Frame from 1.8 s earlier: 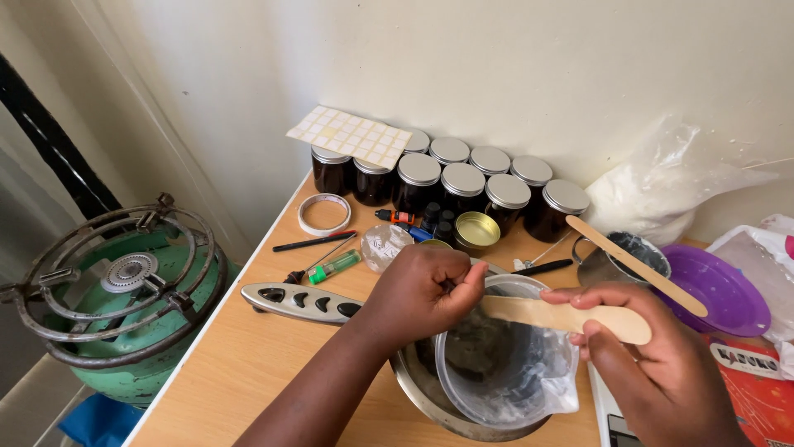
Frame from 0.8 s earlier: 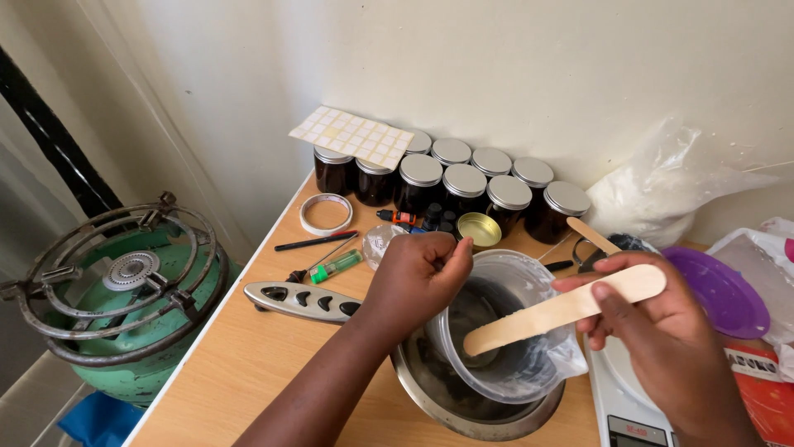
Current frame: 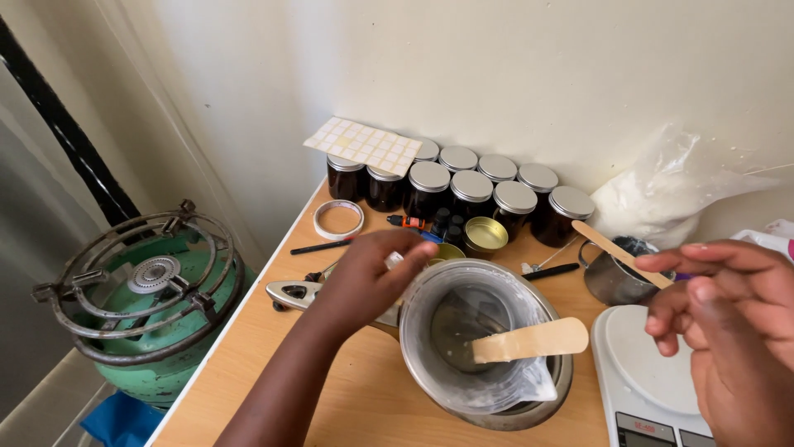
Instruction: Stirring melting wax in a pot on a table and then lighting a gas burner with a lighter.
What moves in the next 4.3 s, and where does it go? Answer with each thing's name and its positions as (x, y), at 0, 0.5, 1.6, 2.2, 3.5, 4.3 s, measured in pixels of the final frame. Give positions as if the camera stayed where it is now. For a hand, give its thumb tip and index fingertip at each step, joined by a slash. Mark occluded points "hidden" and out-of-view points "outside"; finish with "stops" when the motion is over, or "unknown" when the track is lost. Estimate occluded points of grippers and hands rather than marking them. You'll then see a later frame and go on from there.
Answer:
green lighter: (346, 268) (346, 268) (318, 228) (168, 262) (153, 237) hidden
left hand: (427, 244)/(423, 259) (287, 265)/(288, 251) (294, 232)/(302, 234) (156, 251)/(163, 258) (151, 329)/(133, 341) (152, 328)/(135, 340)
right hand: (703, 285)/(697, 261) (744, 309)/(702, 287) (557, 239)/(541, 233) (152, 388)/(151, 373) (155, 237)/(189, 260) (168, 243)/(196, 258)

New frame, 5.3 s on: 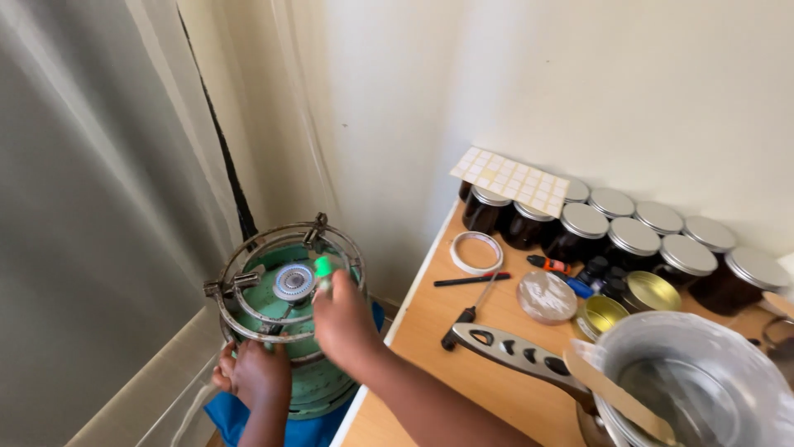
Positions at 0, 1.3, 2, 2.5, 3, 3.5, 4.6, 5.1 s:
left hand: (283, 340)/(263, 348) (273, 347)/(264, 367) (275, 350)/(265, 367) (279, 354)/(266, 370) (275, 351)/(269, 375) (275, 351)/(268, 372) (290, 334)/(277, 322) (519, 372)/(494, 350)
right hand: (323, 285)/(323, 299) (742, 395)/(717, 393) (773, 370)/(750, 378) (768, 364)/(748, 379) (752, 368)/(732, 377) (753, 369)/(732, 377) (777, 390)/(754, 402) (783, 403)/(765, 415)

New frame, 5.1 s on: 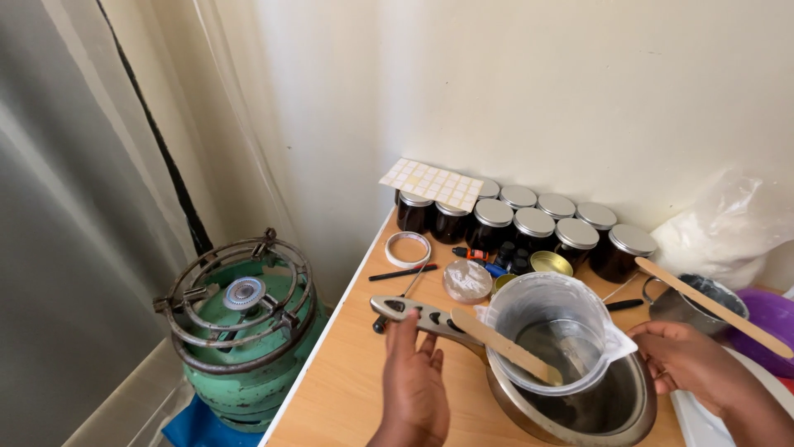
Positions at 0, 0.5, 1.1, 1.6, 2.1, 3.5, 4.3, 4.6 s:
wooden stirring stick: (505, 346) (475, 326) (244, 254) (144, 264) (167, 272) (170, 257) stops
clear plastic measuring jug: (552, 333) (522, 305) (285, 227) (191, 234) (199, 239) (203, 230) stops
steel saucepan with long handle: (571, 375) (543, 350) (309, 257) (213, 249) stops
left hand: (410, 317)/(403, 310) (398, 307)/(357, 303) (173, 278)/(127, 257) (91, 299)/(67, 287) (115, 307)/(54, 304) (92, 287)/(68, 261) (88, 287)/(69, 265) (88, 287)/(76, 279)
right hand: (635, 338)/(625, 351) (611, 303)/(612, 327) (376, 206)/(370, 215) (274, 215)/(285, 213) (272, 214)/(286, 213) (291, 221)/(285, 216) (291, 223)/(277, 215) (294, 219)/(278, 208)

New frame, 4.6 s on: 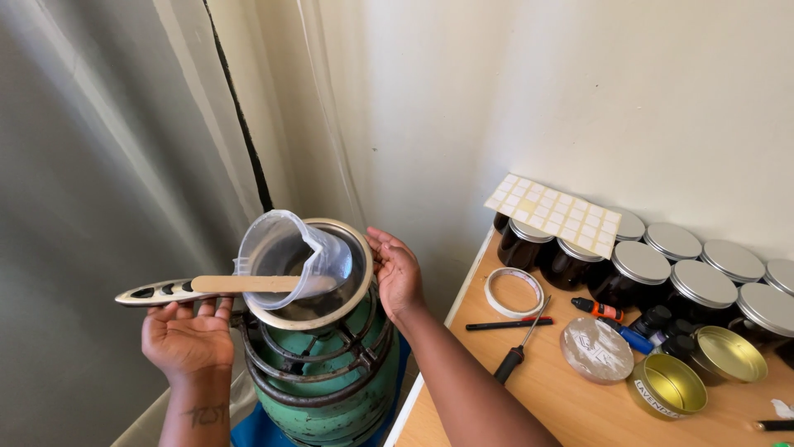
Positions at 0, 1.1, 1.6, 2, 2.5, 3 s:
left hand: (175, 310)/(164, 301) (176, 315)/(165, 307) (181, 319)/(165, 304) (188, 317)/(162, 290) (182, 307)/(170, 302) (204, 295)/(177, 296)
right hand: (388, 246)/(368, 228) (395, 237)/(377, 222) (396, 236)/(379, 222) (395, 235)/(380, 225) (382, 250)/(373, 243) (371, 250)/(368, 245)

